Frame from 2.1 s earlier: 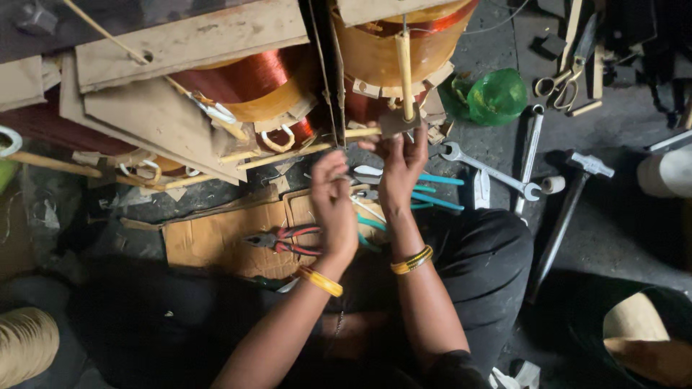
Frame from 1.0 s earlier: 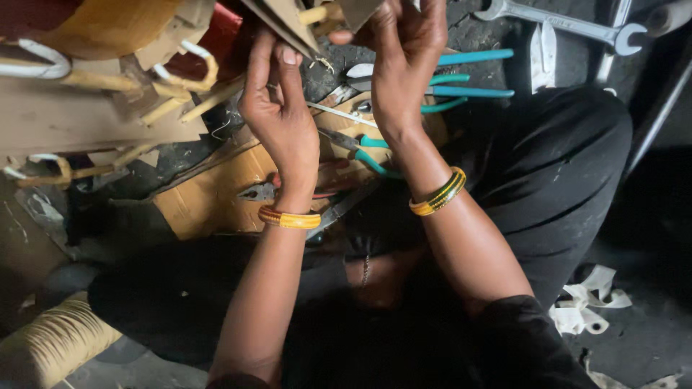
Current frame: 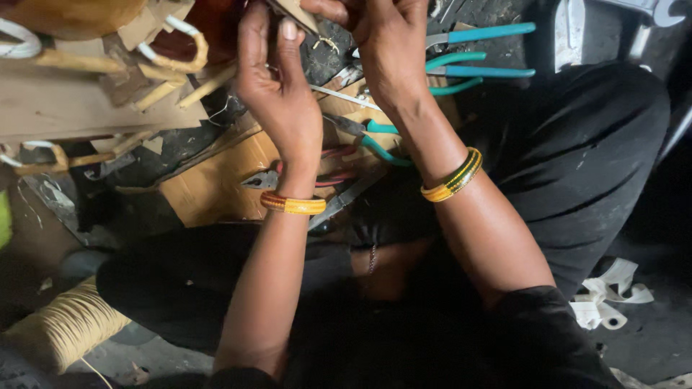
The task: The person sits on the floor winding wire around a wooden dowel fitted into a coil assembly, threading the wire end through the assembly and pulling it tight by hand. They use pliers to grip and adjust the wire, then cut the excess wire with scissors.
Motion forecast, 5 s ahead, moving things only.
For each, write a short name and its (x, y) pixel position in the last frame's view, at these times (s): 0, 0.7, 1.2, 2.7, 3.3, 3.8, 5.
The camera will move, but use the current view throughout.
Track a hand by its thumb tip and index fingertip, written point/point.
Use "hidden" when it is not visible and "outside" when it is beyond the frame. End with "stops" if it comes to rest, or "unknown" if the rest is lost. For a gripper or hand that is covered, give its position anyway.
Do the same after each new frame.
knife with dark handle: (350, 194) (350, 194) (350, 194) hidden hidden hidden (507, 97)
left hand: (287, 29)/(277, 5) (283, 34)/(272, 6) (285, 18)/(287, 23) outside outside outside outside
right hand: outside outside outside outside outside outside (558, 129)/(536, 92)

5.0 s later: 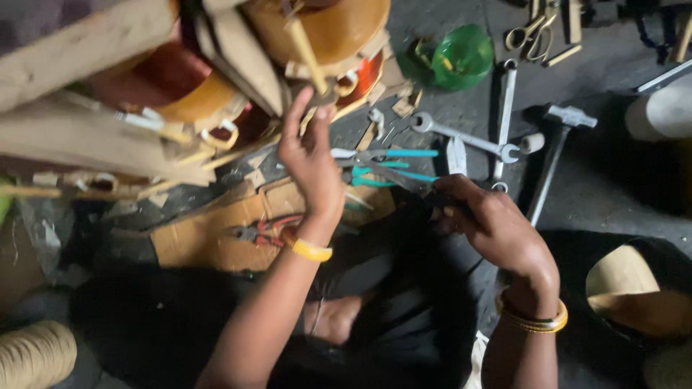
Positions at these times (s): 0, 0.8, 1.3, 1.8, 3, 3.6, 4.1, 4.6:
knife with dark handle: (416, 188) (358, 126) (358, 122) (353, 127) (397, 110) (403, 95) (406, 95) (380, 111)
pale yellow dowel-like tube on wire: (307, 56) (279, 104) (277, 107) (282, 111) (365, 68) (380, 58) (365, 73) (311, 99)
left hand: (320, 112)/(309, 91) (312, 128)/(276, 105) (312, 134)/(269, 105) (314, 136)/(270, 104) (359, 103)/(323, 96) (357, 90)/(374, 89) (343, 95)/(355, 87) (306, 110)/(324, 113)
right hand: (450, 212)/(437, 189) (380, 155)/(372, 138) (379, 145)/(369, 138) (374, 147)/(365, 151) (424, 112)/(411, 113) (439, 93)/(417, 93) (444, 105)/(435, 102) (400, 129)/(392, 123)

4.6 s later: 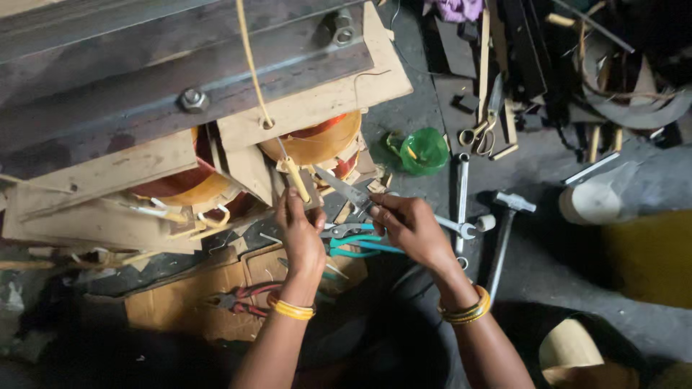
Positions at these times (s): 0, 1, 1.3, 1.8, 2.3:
pale yellow dowel-like tube on wire: (296, 179) (294, 185) (297, 184) (288, 196) (288, 197)
right hand: (372, 210)/(366, 203) (362, 203)/(356, 197) (371, 194)/(358, 188) (380, 201)/(365, 186) (374, 206)/(360, 189)

